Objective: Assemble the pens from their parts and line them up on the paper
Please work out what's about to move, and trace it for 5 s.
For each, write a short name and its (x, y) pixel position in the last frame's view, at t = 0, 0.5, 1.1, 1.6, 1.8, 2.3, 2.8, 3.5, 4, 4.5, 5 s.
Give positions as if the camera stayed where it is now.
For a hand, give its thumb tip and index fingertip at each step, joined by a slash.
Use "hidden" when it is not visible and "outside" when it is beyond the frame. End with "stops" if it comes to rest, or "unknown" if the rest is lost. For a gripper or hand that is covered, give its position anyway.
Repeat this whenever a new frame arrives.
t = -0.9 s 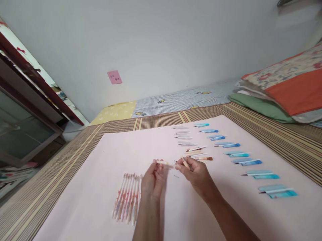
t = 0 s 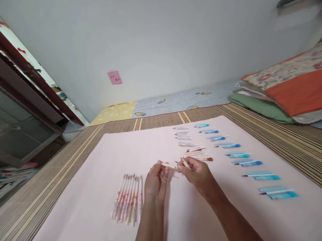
peach pen barrel with brown top: (186, 164) (198, 158) (196, 169) (197, 169) (197, 169) (191, 170) (184, 162) (173, 176) (187, 166) (173, 176) (174, 171)
cream pen grip section: (166, 165) (160, 163) (157, 163) (156, 163) (158, 163) (165, 163) (155, 163) (139, 173) (140, 176) (136, 177) (148, 174)
white ink refill: (182, 165) (188, 167) (183, 162) (176, 167) (178, 167) (176, 166) (162, 161) (141, 181) (142, 186) (138, 188) (148, 190)
left hand: (160, 162)/(161, 164) (157, 164)/(158, 162) (153, 164)/(152, 163) (151, 163)/(150, 163) (152, 161)/(153, 162) (158, 159)/(160, 161) (151, 163)/(154, 159) (142, 169)/(138, 168) (142, 169)/(139, 166) (139, 169)/(134, 168) (149, 163)/(148, 166)
right hand: (179, 165)/(180, 169) (195, 152)/(191, 160) (190, 167)/(194, 173) (187, 169)/(193, 176) (188, 170)/(193, 176) (183, 166)/(184, 171) (175, 161)/(176, 162) (170, 176)/(169, 179) (188, 168)/(188, 170) (170, 176)/(173, 182) (168, 172)/(170, 177)

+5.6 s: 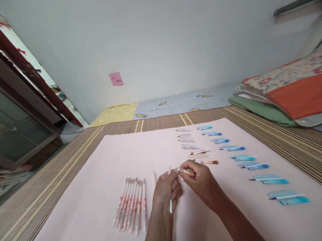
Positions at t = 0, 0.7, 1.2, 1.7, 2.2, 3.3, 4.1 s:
peach pen barrel with brown top: (187, 172) (188, 171) (186, 173) (167, 191) (167, 190) (179, 173) (182, 176)
cream pen grip section: (170, 174) (163, 170) (168, 170) (137, 177) (136, 177) (156, 166) (162, 164)
white ink refill: (171, 203) (166, 202) (165, 203) (148, 183) (149, 182) (166, 169) hidden
left hand: (180, 167)/(174, 178) (174, 166)/(171, 171) (175, 167)/(170, 178) (137, 170)/(136, 173) (132, 168)/(136, 170) (163, 161)/(161, 165) (169, 166)/(166, 157)
right hand: (182, 172)/(181, 173) (182, 169)/(184, 175) (182, 171)/(182, 177) (163, 187)/(164, 196) (162, 187)/(162, 194) (180, 171)/(177, 176) (181, 171)/(185, 185)

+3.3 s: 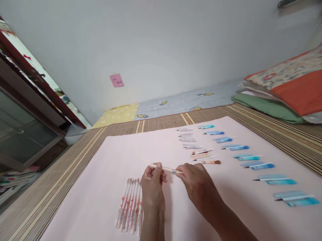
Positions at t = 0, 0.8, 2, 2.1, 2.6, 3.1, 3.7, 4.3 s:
peach pen barrel with brown top: (180, 173) (183, 176) (178, 181) (178, 179) (179, 181) (178, 188) (180, 182) (179, 187)
cream pen grip section: (156, 167) (162, 165) (158, 169) (160, 169) (165, 165) (163, 173) (164, 170) (163, 168)
left hand: (163, 162)/(162, 165) (169, 166)/(166, 158) (156, 161)/(159, 159) (157, 162)/(159, 167) (163, 164)/(168, 161) (155, 160)/(160, 163) (161, 162)/(165, 166) (157, 161)/(163, 155)
right hand: (181, 171)/(178, 176) (181, 172)/(186, 185) (175, 181)/(178, 185) (176, 180)/(179, 184) (177, 177)/(178, 190) (173, 179)/(173, 193) (177, 176)/(178, 189) (173, 175)/(172, 190)

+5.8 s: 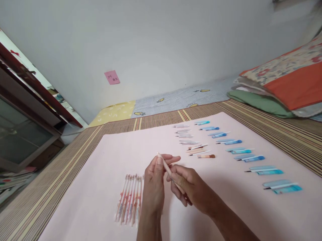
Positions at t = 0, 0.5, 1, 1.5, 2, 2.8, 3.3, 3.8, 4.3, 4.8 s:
peach pen barrel with brown top: (177, 184) (183, 168) (179, 168) (194, 177) (195, 174) (197, 178) (197, 174) (196, 174) (195, 173) (193, 173)
cream pen grip section: (164, 163) (181, 145) (182, 145) (202, 155) (201, 156) (202, 159) (201, 156) (200, 156) (198, 155) (195, 155)
left hand: (160, 157)/(170, 157) (183, 162)/(189, 169) (177, 161)/(183, 172) (194, 169)/(200, 183) (198, 170)/(199, 179) (200, 171)/(203, 178) (200, 170)/(203, 178) (200, 170)/(201, 176) (199, 170)/(202, 176) (197, 170)/(199, 174)
right hand: (170, 171)/(169, 182) (181, 156)/(174, 158) (183, 157)/(174, 152) (204, 147)/(197, 150) (197, 151)/(205, 158) (197, 150)/(209, 158) (193, 153)/(205, 160) (191, 153)/(203, 160) (191, 155)/(201, 160) (188, 156)/(196, 161)

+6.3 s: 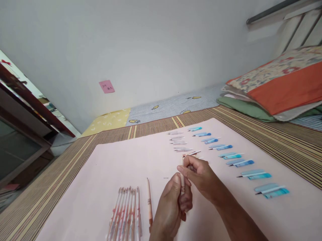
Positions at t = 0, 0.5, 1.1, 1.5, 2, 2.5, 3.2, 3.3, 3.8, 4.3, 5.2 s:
peach pen barrel with brown top: (183, 188) (187, 191) (187, 192) (185, 190) (184, 192) (187, 186) (184, 188) (185, 189) (185, 190) (183, 193) (155, 178)
cream pen grip section: (183, 167) (185, 168) (185, 169) (184, 168) (183, 169) (190, 172) (185, 169) (186, 169) (183, 167) (180, 172) (140, 169)
left hand: (176, 174)/(188, 186) (183, 176)/(192, 189) (182, 178)/(192, 191) (182, 177)/(191, 190) (181, 177)/(189, 191) (188, 180)/(190, 192) (184, 177)/(190, 189) (186, 179)/(191, 189) (186, 179)/(192, 184) (177, 175)/(189, 185) (143, 171)/(145, 167)
right hand: (177, 167)/(186, 174) (181, 166)/(185, 172) (180, 169)/(187, 172) (180, 166)/(186, 173) (179, 167)/(184, 175) (190, 163)/(188, 167) (185, 163)/(180, 164) (185, 166)/(182, 168) (179, 165)/(183, 169) (179, 167)/(180, 173) (162, 182)/(159, 183)

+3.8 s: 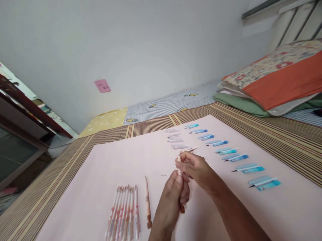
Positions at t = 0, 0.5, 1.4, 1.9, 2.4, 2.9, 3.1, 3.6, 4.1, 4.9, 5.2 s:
peach pen barrel with brown top: (181, 186) (179, 190) (152, 176) (159, 173) (159, 178) (162, 175) (163, 177) (159, 182) (163, 187) (144, 210) (145, 211)
cream pen grip section: (179, 164) (176, 169) (137, 168) (143, 168) (144, 167) (147, 169) (148, 170) (143, 173) (153, 181) (142, 191) (142, 190)
left hand: (181, 175)/(188, 181) (173, 172)/(185, 182) (140, 170)/(143, 165) (144, 168)/(148, 167) (145, 167)/(149, 167) (150, 169)/(155, 167) (152, 172)/(157, 168) (145, 171)/(148, 171) (121, 173)/(122, 171) (143, 174)/(143, 178) (144, 171)/(145, 172)
right hand: (175, 162)/(179, 166) (175, 164)/(176, 170) (159, 180)/(156, 181) (163, 172)/(166, 180) (160, 175)/(160, 184) (163, 174)/(166, 183) (164, 176)/(166, 186) (159, 180)/(161, 191) (162, 184)/(164, 193) (147, 213)/(143, 215) (197, 162)/(192, 163)

